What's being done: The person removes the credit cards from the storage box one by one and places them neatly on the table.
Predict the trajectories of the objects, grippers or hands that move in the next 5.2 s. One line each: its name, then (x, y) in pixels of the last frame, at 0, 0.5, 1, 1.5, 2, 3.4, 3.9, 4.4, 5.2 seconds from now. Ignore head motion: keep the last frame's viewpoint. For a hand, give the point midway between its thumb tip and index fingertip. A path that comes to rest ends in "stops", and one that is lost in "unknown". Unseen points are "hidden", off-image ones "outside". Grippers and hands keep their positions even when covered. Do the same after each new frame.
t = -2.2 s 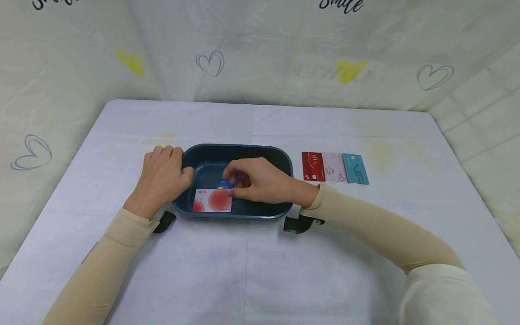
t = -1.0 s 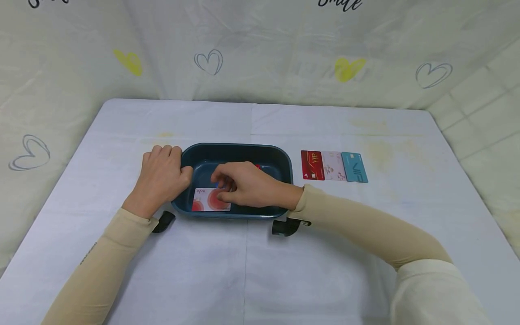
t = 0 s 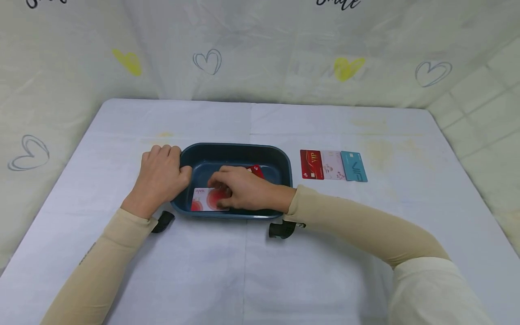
white card with red circles: (210, 200) (211, 200) (215, 199) (216, 198) (218, 201) (231, 200) (234, 199) (236, 196) (238, 190)
right hand: (219, 197) (219, 199) (222, 198) (222, 197) (222, 193) (230, 194) (232, 192) (237, 188) (246, 179)

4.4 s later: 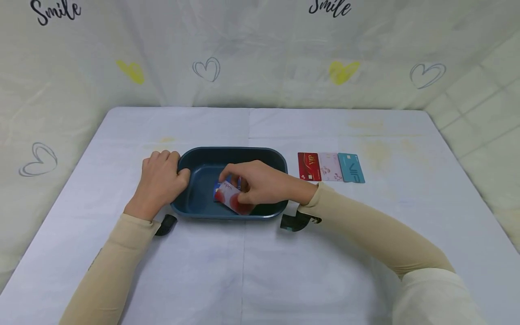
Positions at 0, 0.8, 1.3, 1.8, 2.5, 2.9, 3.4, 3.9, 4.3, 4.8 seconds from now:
white card with red circles: (234, 198) (235, 192) (234, 187) (241, 179) (272, 159) (299, 154) (325, 151) (341, 151) (353, 148) (358, 149)
right hand: (235, 190) (243, 181) (244, 176) (253, 168) (290, 147) (319, 144) (347, 139) (363, 140) (374, 139) (380, 140)

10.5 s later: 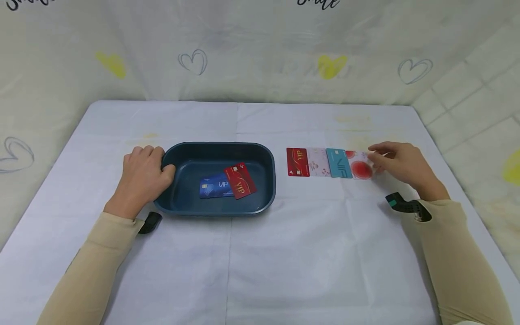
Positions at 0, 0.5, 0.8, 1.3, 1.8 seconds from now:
right hand: (375, 152) (359, 144) (347, 142) (322, 143) (292, 145)

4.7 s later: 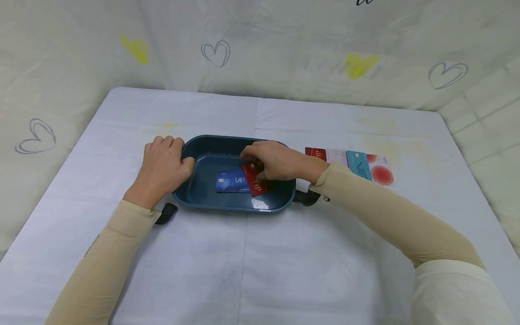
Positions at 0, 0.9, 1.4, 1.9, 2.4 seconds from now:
red VIP card: (256, 179) (258, 185) (259, 187) (262, 191) (261, 191)
right hand: (255, 171) (253, 172) (256, 179) stops

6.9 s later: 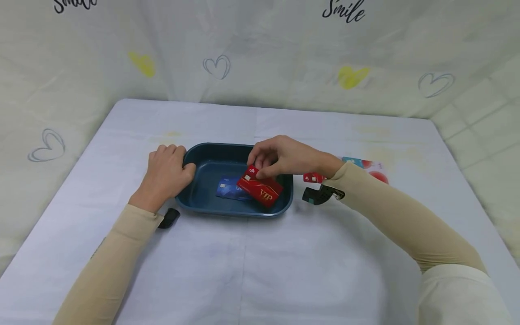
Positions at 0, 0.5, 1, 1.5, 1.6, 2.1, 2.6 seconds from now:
red VIP card: (260, 187) (266, 188) (274, 187) (286, 182) (289, 182) (300, 181) (313, 177)
right hand: (261, 172) (268, 171) (278, 169) (293, 163) (296, 163) (310, 161) (327, 158)

